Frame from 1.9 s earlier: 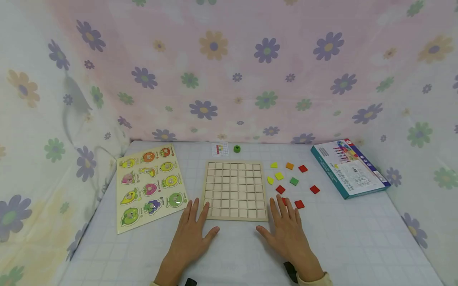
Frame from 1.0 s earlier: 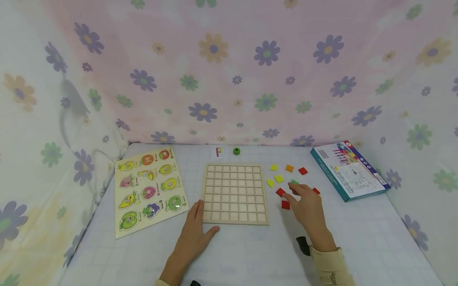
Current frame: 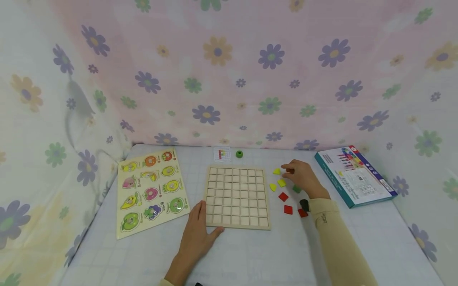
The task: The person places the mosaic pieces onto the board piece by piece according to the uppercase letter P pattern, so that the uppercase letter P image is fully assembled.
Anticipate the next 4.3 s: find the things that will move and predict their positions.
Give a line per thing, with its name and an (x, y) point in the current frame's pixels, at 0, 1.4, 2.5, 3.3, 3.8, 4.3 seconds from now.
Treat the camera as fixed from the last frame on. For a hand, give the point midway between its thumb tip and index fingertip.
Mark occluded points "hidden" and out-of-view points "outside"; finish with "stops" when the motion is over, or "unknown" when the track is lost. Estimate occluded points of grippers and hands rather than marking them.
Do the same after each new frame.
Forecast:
yellow square tile: (277, 172) (277, 171) (273, 175) (255, 175) (246, 176) (243, 177)
right hand: (286, 172) (280, 172) (275, 177) (257, 177) (248, 177) (245, 179)

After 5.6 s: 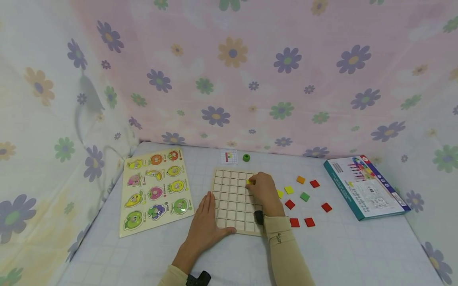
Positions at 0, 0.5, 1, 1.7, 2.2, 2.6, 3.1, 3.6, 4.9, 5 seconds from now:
orange square tile: (301, 180) (301, 180) (301, 180) (301, 180) (299, 181) (299, 181) (297, 179) (280, 176) (242, 182) (242, 182)
right hand: (251, 185) (261, 177) (291, 176) (309, 182) (308, 185) (306, 185) (303, 183) (286, 179) (248, 183) (248, 184)

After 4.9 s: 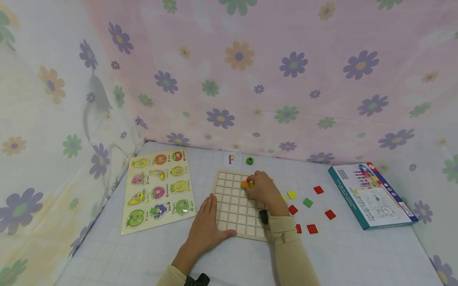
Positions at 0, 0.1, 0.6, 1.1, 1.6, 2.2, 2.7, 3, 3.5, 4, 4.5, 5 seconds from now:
right hand: (250, 186) (250, 187) (250, 187) (248, 186) (247, 186) (247, 185) (271, 181) (297, 182) (324, 192) stops

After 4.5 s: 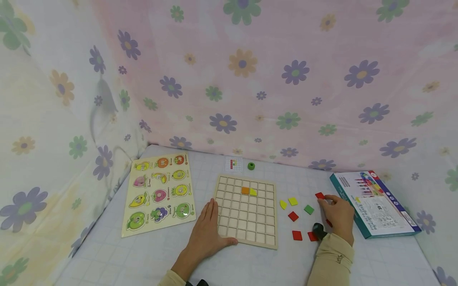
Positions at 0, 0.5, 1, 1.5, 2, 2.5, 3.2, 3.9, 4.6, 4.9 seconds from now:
red square tile: (320, 195) (318, 195) (300, 184) (275, 182) (252, 183) (244, 185) (237, 188) stops
right hand: (327, 200) (325, 200) (307, 189) (281, 185) (258, 186) (249, 188) (243, 191) stops

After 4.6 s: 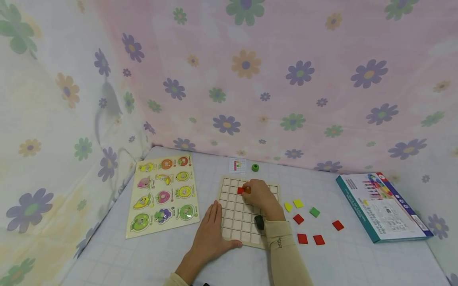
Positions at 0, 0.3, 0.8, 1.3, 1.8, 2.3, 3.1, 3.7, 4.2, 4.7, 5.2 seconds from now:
red square tile: (338, 225) (338, 225) (338, 225) (338, 225) (338, 225) (338, 225) (338, 225) (338, 225) (333, 219) (317, 209) (292, 198)
right hand: (246, 192) (245, 192) (245, 192) (248, 189) (269, 192) (298, 202) (346, 225) (344, 231) (339, 224) (324, 215) (298, 202)

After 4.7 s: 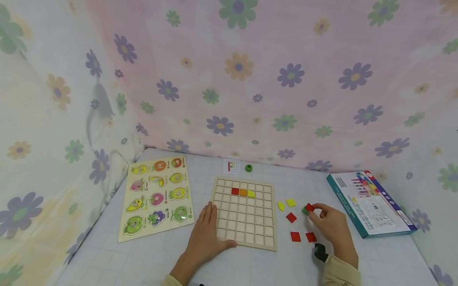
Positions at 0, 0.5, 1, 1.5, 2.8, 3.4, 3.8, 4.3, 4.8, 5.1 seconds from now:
red square tile: (309, 207) (285, 197) (251, 194) (237, 196) (234, 199) stops
right hand: (316, 213) (291, 201) (256, 197) (243, 198) (238, 200) (246, 198) (265, 199) (292, 209) (296, 219) (297, 221)

